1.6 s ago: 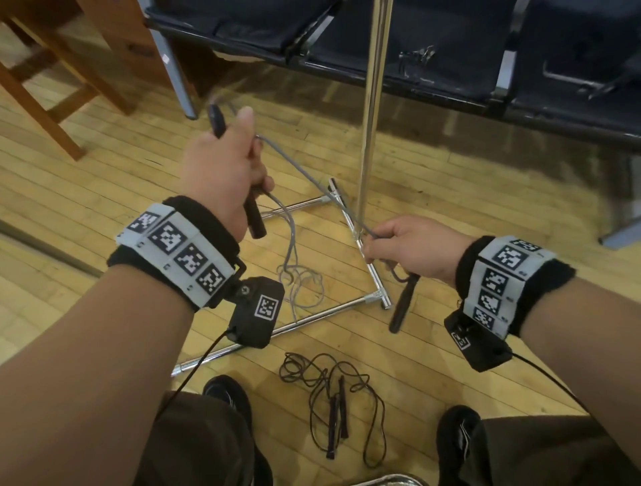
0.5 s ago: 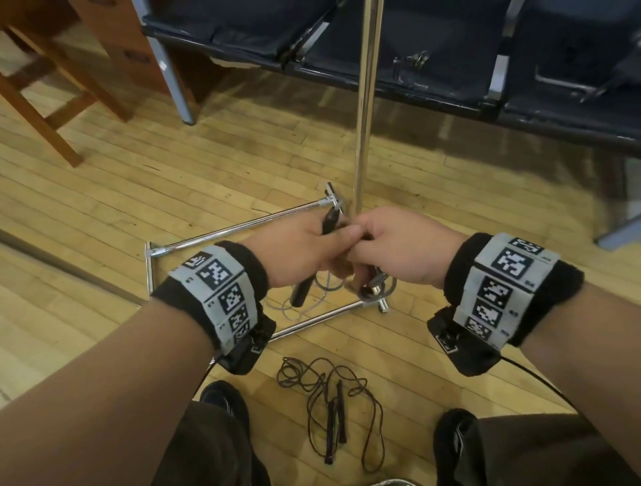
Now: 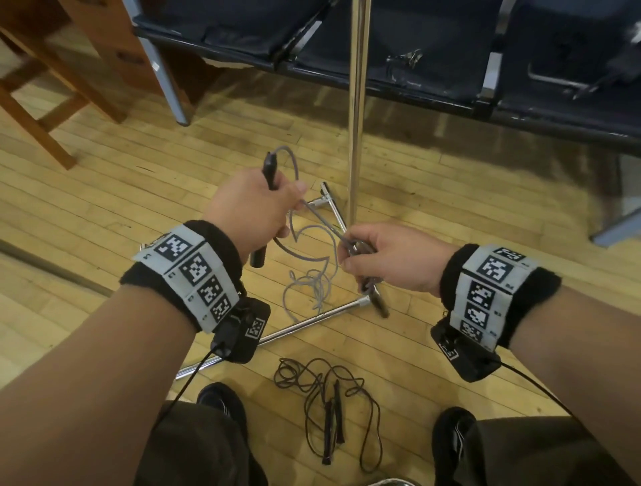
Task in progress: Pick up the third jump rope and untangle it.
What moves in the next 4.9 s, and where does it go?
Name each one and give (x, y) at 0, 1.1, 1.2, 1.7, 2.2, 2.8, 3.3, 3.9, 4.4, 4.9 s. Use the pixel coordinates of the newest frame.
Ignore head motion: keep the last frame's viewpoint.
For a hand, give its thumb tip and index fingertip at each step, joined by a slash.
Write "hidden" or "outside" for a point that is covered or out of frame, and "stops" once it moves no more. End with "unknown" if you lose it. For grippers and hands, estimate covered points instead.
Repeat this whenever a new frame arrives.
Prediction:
gray jump rope with black handles: (312, 230) (314, 204) (316, 204) (316, 198) (318, 220) (320, 249) (325, 237) (338, 236) (324, 220) (316, 232)
left hand: (306, 182)/(303, 207) (307, 195)/(319, 200) (309, 188)/(325, 191) (296, 166)/(317, 175) (318, 207)/(329, 217) (324, 226)/(320, 243) (320, 229)/(330, 216) (349, 258)/(337, 236) (323, 213)/(313, 221) (311, 203)/(310, 214)
right hand: (342, 264)/(342, 266) (335, 214)/(340, 249) (342, 205)/(337, 251) (340, 197)/(327, 232) (334, 212)/(328, 216) (343, 191)/(340, 203) (373, 175)/(368, 183) (390, 192)/(386, 196) (397, 189)/(389, 179) (388, 205)/(381, 194)

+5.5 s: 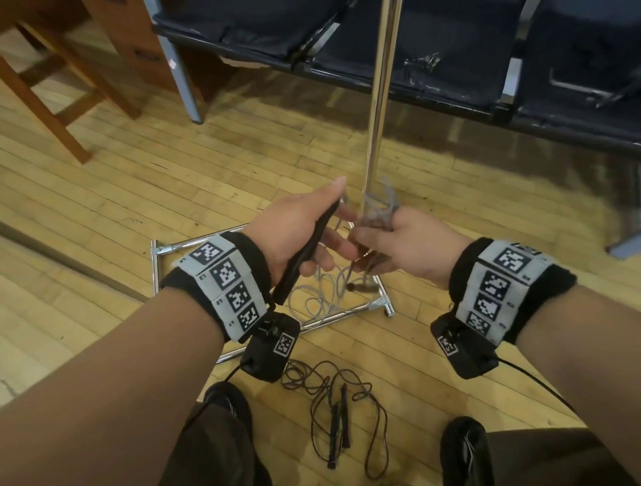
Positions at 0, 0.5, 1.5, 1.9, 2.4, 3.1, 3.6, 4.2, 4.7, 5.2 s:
gray jump rope with black handles: (339, 246) (367, 270) (320, 257) (335, 258) (324, 246) (334, 246) (319, 225) (349, 260) (347, 241) (311, 195)
left hand: (344, 183)/(352, 219) (373, 272)/(369, 257) (325, 224)/(322, 228) (335, 231)/(329, 235) (308, 196)/(293, 212) (338, 200)/(347, 199) (289, 154)/(292, 171) (361, 233)/(371, 213) (351, 253)/(363, 243) (253, 143)/(259, 149)
right hand: (357, 232)/(350, 243) (384, 206)/(369, 208) (406, 232)/(400, 200) (346, 246)/(344, 244) (376, 237)/(379, 251) (367, 226)/(369, 250) (400, 256)/(406, 280) (382, 223)/(378, 240) (373, 215)/(372, 221) (382, 231)/(389, 252)

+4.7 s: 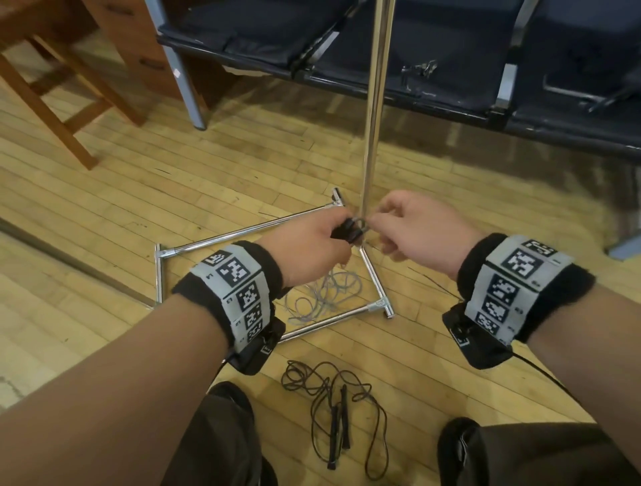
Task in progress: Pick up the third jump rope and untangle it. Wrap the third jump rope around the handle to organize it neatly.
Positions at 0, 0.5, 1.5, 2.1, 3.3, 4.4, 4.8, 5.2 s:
gray jump rope with black handles: (343, 240) (308, 196) (358, 215) (387, 195) (371, 266) (396, 310) (415, 299) (394, 300)
left hand: (346, 252)/(358, 242) (253, 148)/(258, 152) (359, 164)/(373, 169) (362, 154)/(378, 147) (365, 285)/(359, 276) (374, 312)/(379, 312) (411, 309)/(407, 305) (371, 297)/(375, 300)
right hand: (368, 215)/(368, 221) (377, 231)/(384, 251) (360, 217)/(353, 244) (412, 190)/(398, 218) (397, 240)/(396, 247) (397, 293)/(410, 300) (408, 263)/(416, 276) (400, 281)/(393, 277)

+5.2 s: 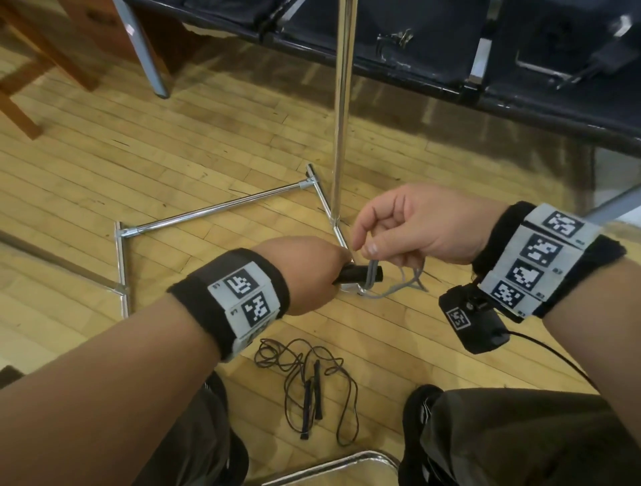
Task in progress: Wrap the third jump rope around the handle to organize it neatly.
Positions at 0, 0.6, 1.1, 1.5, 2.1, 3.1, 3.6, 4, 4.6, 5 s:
gray jump rope with black handles: (361, 275) (333, 220) (335, 207) (328, 199) (331, 230) (348, 194) (337, 238) (371, 228) (317, 255) (354, 264)
left hand: (338, 273)/(343, 275) (324, 227)/(317, 229) (341, 226)/(328, 231) (333, 224)/(327, 222) (310, 236)/(310, 236) (357, 222)/(350, 225) (313, 243)/(324, 237) (363, 243)/(354, 245) (299, 256)/(296, 261) (340, 274)/(334, 270)
right hand: (366, 255)/(358, 250) (369, 238)/(372, 235) (361, 215)/(352, 227) (341, 212)/(346, 220) (336, 228)/(352, 232) (356, 211)/(351, 230) (340, 221)/(363, 234) (349, 184)/(363, 215) (319, 270)/(337, 282) (343, 240)/(357, 242)

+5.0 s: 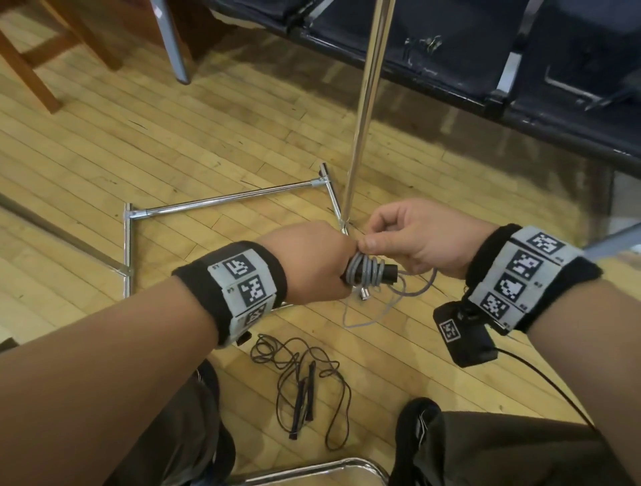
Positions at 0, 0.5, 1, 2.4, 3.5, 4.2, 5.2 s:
gray jump rope with black handles: (366, 271) (351, 229) (342, 184) (351, 182) (349, 210) (373, 234) (345, 198)
left hand: (350, 279)/(343, 275) (333, 226)/(317, 173) (364, 224)/(337, 159) (363, 165)/(358, 195) (364, 240)/(350, 241) (376, 252)/(372, 250) (355, 174)/(350, 206)
right hand: (358, 245)/(370, 248) (363, 212)/(356, 231) (349, 173)/(355, 198) (361, 202)/(377, 223) (353, 237)/(351, 252) (375, 258)/(389, 277) (368, 239)/(370, 260)

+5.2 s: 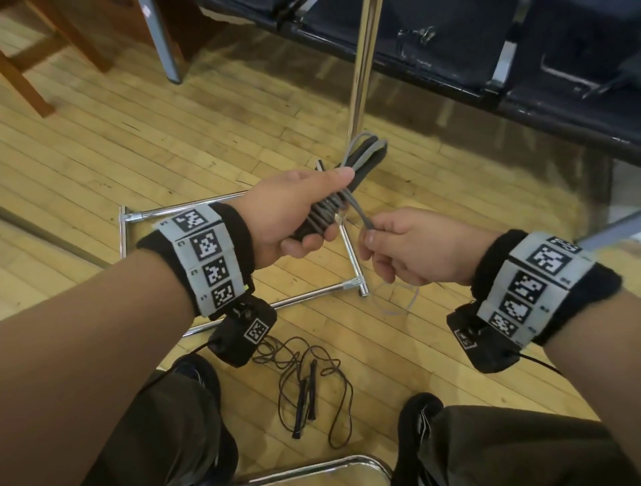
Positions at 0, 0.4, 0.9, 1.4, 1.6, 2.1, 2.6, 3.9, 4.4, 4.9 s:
gray jump rope with black handles: (339, 195) (363, 302) (311, 196) (283, 154) (314, 184) (330, 194) (342, 263) (353, 275) (328, 192) (334, 196)
left hand: (347, 170)/(343, 203) (359, 319)/(349, 312) (319, 202)/(319, 207) (288, 130)/(292, 149) (322, 168)/(319, 183) (341, 182)/(337, 193) (341, 280)/(336, 273) (359, 288)/(347, 280) (334, 202)/(329, 207) (361, 169)/(360, 193)
right hand: (364, 236)/(366, 258) (360, 250)/(382, 249) (343, 208)/(355, 236) (359, 213)/(369, 238) (368, 247)/(365, 234) (350, 220)/(356, 245) (343, 233)/(360, 248) (359, 237)/(376, 254) (348, 196)/(366, 219) (359, 212)/(364, 228)

